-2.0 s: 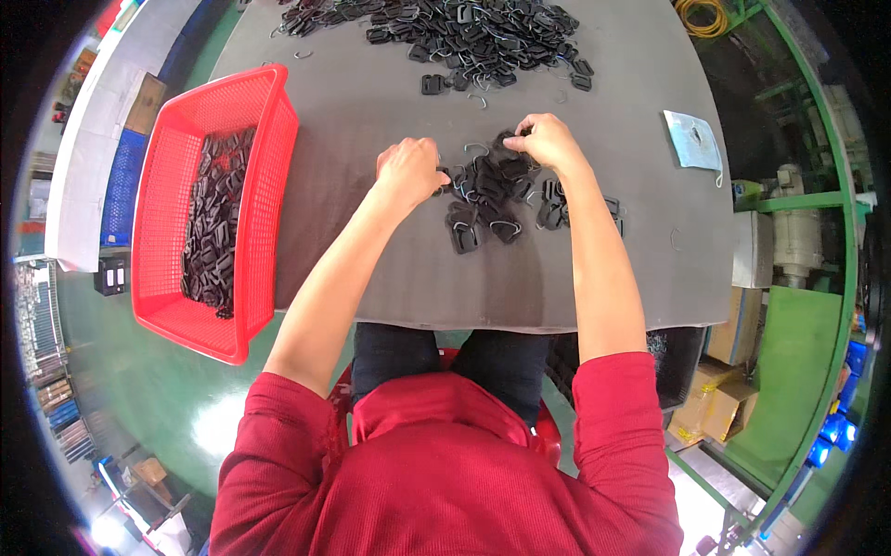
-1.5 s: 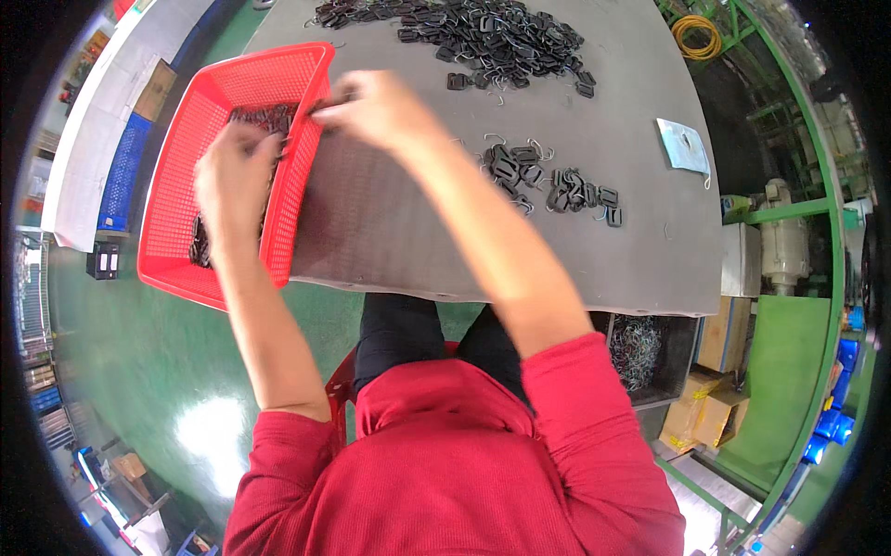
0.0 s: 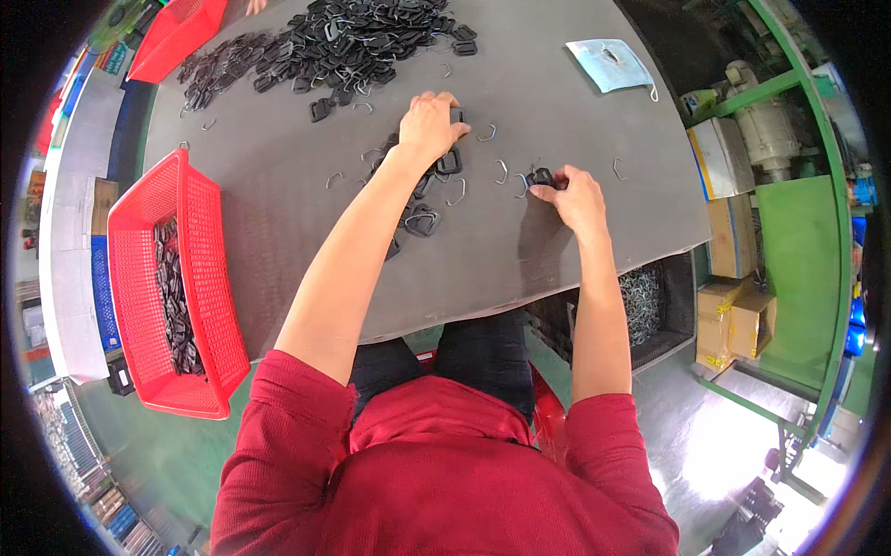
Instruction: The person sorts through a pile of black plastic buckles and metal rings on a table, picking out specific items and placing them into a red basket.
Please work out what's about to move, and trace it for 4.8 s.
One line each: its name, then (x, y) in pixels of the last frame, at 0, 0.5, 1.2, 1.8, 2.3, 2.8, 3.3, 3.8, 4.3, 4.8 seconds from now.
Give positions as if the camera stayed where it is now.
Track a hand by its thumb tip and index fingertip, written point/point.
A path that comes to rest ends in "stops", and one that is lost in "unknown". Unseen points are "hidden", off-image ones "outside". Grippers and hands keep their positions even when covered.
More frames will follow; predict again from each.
handful of black plastic buckles: (543, 179) (476, 126) (437, 124) (436, 127) (462, 160) (243, 214) hidden hidden hidden hidden
handful of black plastic buckles: (455, 118) (380, 137) (390, 135) (415, 153) (370, 140) (161, 323) hidden hidden hidden hidden
handful of black plastic buckles: hidden hidden hidden hidden hidden hidden hidden (479, 129) (472, 165) (510, 138)
left hand: (463, 120)/(448, 98) (381, 116)/(385, 110) (396, 125)/(380, 127) (427, 160)/(412, 142) (384, 127)/(384, 133) (159, 313)/(161, 311) (284, 234)/(280, 218) (395, 167)/(378, 148) (328, 142)/(334, 141) (426, 191)/(394, 185)
right hand: (537, 190)/(561, 180) (454, 129)/(457, 129) (427, 123)/(444, 110) (425, 136)/(441, 120) (463, 166)/(472, 144) (245, 238)/(250, 207) (349, 182)/(348, 148) (487, 111)/(478, 112) (448, 184)/(459, 169) (494, 116)/(496, 118)

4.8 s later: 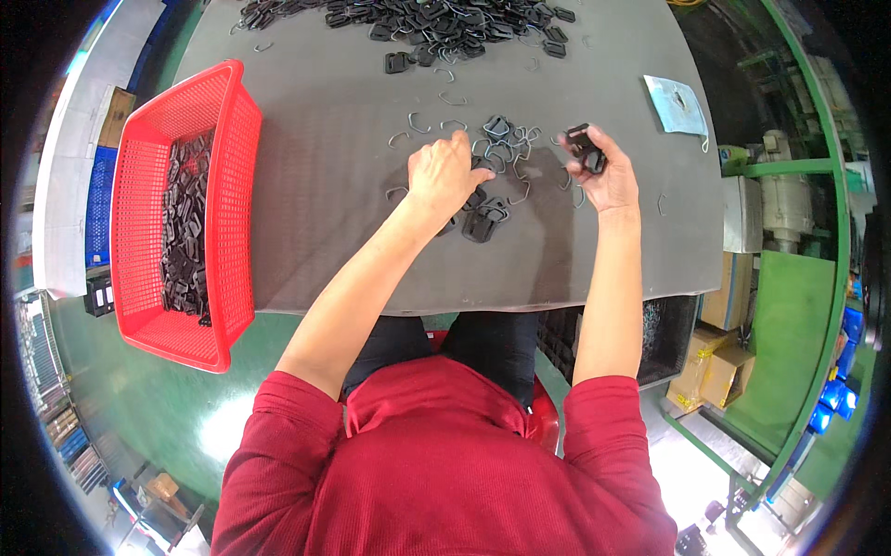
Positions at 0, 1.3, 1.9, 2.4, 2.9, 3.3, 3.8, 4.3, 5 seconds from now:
handful of black plastic buckles: (586, 150) (568, 128) (576, 185) (505, 231) (498, 207) (459, 180) (488, 178) (481, 171) (458, 182)
handful of black plastic buckles: hidden (397, 166) (420, 171) (355, 164) (359, 175) (363, 184) (414, 171) (387, 152) (375, 153)
black plastic buckle: hidden hidden hidden hidden hidden hidden (455, 159) (430, 147) (419, 144)
left hand: (487, 174)/(456, 159) (413, 135)/(422, 142) (423, 188)/(406, 178) (376, 131)/(382, 142) (433, 172)/(418, 150) (366, 160)/(379, 149) (443, 174)/(433, 165) (415, 151)/(406, 150) (406, 145)/(400, 150)
right hand: (580, 125)/(578, 127) (541, 130)/(550, 118) (570, 168)/(569, 162) (493, 245)/(507, 231) (489, 221)/(514, 209) (464, 191)/(477, 168) (461, 186)/(465, 179) (447, 183)/(459, 154) (438, 179)/(444, 173)

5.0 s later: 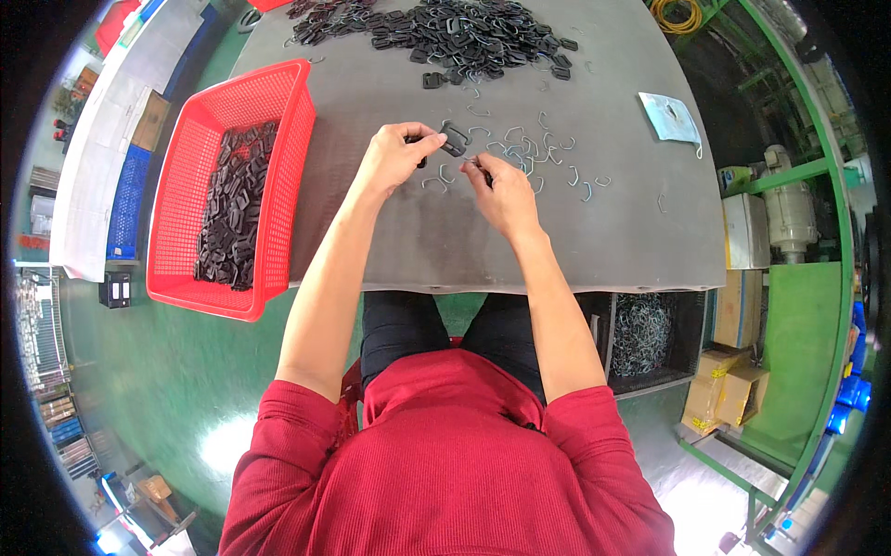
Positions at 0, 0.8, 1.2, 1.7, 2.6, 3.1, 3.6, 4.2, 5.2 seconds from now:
handful of black plastic buckles: (416, 145) (395, 134) hidden hidden hidden hidden hidden hidden hidden
black plastic buckle: (452, 139) (422, 126) hidden hidden hidden hidden hidden hidden hidden
heap of black buckles and metal rings: (471, 38) (471, 38) (471, 38) (471, 38) (471, 38) (471, 38) (492, 28) (502, 117) (510, 117)
left hand: (442, 138)/(436, 145) (409, 129)/(397, 124) (205, 248)/(189, 243) (454, 136)/(435, 105) (384, 102)/(393, 98) (406, 102)/(405, 93) (475, 31)/(452, 21) (476, 97)/(477, 96) (450, 200)/(455, 185)
right hand: (467, 169)/(471, 167) (463, 166)/(479, 173) (188, 219)/(200, 167) (642, 187)/(667, 181) (567, 173)/(576, 151) (654, 237)/(669, 225) (505, 36)/(517, 27) (499, 118)/(520, 94) (562, 113)/(555, 102)

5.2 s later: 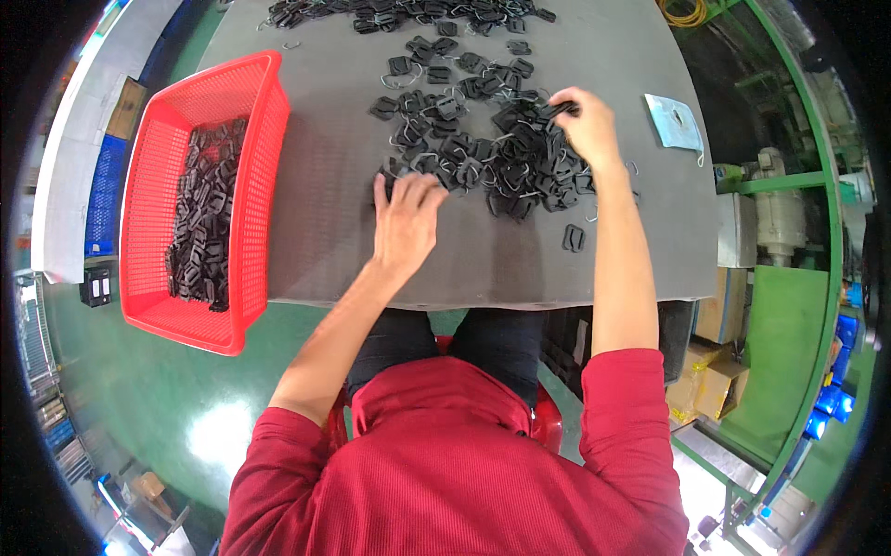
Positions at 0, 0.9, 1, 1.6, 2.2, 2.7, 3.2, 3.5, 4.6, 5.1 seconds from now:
handful of black plastic buckles: hidden (390, 127) (397, 143) (384, 134) (369, 125) (416, 138) (380, 133) (362, 130) (307, 183) (333, 180)
handful of black plastic buckles: hidden hidden hidden hidden (533, 137) (534, 143) (477, 149) (452, 153) (489, 158) (390, 178)
left hand: (436, 208)/(442, 192) (388, 133)/(394, 113) (388, 137)/(395, 124) (377, 82)/(383, 100) (369, 92)/(389, 101) (427, 149)/(410, 124) (403, 115)/(398, 119) (357, 101)/(372, 97) (286, 149)/(313, 148) (346, 183)/(326, 185)
right hand: (563, 114)/(555, 101) (546, 146)/(546, 142) (548, 151)/(549, 142) (429, 113)/(443, 82) (525, 134)/(527, 110) (530, 138)/(522, 121) (458, 154)/(470, 153) (444, 166)/(461, 149) (475, 129)/(468, 124) (388, 187)/(397, 173)

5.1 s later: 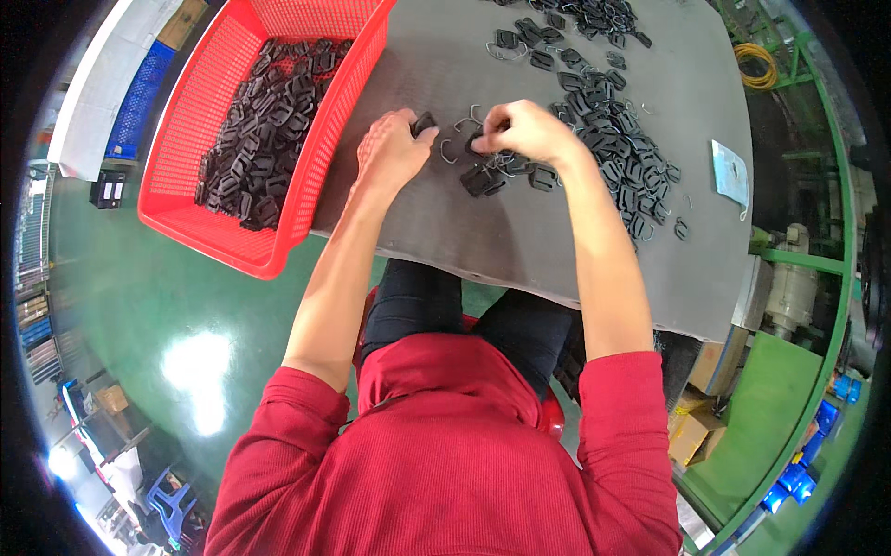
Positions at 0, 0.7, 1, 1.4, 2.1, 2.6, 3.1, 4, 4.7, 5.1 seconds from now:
handful of black plastic buckles: hidden hidden (537, 69) (586, 120) (584, 148) (591, 176) (577, 196) (573, 167) hidden hidden
handful of black plastic buckles: hidden hidden hidden (443, 144) (468, 133) (475, 147) (482, 162) (465, 113) (482, 161) hidden
left hand: (434, 133)/(410, 128) (213, 127)/(202, 122) (482, 166)/(476, 137) (458, 144)/(460, 119) (496, 121)/(492, 128) (525, 157)/(509, 140) (488, 167)/(477, 140) (473, 92)/(480, 103) (484, 160)/(466, 149) (295, 73)/(269, 52)
right hand: (479, 149)/(488, 139) (287, 57)/(310, 22) (536, 72)/(541, 55) (572, 94)/(566, 96) (567, 152)/(573, 143) (565, 167)/(567, 159) (576, 176)/(568, 165) (561, 177)/(568, 146) (235, 75)/(269, 21) (617, 211)/(645, 189)

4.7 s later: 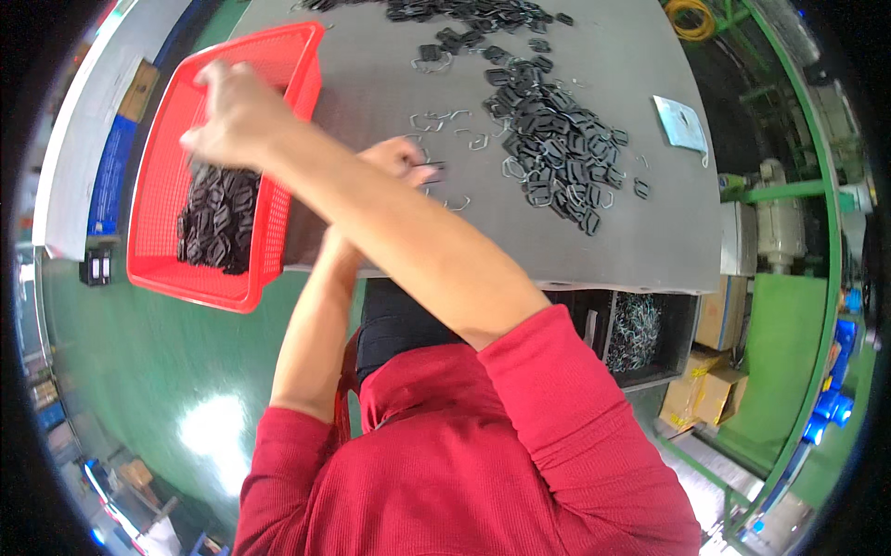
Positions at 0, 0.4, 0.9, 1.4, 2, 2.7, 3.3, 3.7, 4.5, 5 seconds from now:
heap of black buckles and metal rings: (557, 143) (557, 143) (554, 131) (569, 114) stops
handful of black plastic buckles: hidden hidden hidden (485, 139) (468, 126) (445, 106) (418, 143) (424, 141) (466, 164) (550, 190)
handful of black plastic buckles: hidden hidden hidden hidden (557, 136) (575, 178) (523, 138) (559, 208) (550, 206) (601, 215)
left hand: (431, 168)/(413, 161) (243, 124)/(218, 110) (537, 198)/(546, 178) (489, 122)/(489, 110) (495, 141)/(479, 118) (450, 91)/(439, 92) (442, 126)/(447, 125) (446, 116)/(460, 114) (476, 166)/(468, 166) (553, 203)/(551, 182)
right hand: (193, 135)/(214, 83) (570, 185)/(593, 158) (572, 135)/(572, 113) (555, 181)/(576, 168) (551, 146)/(562, 118) (570, 153)/(561, 155) (507, 149)/(525, 138) (553, 219)/(566, 207) (547, 220)/(560, 197) (593, 220)/(596, 210)

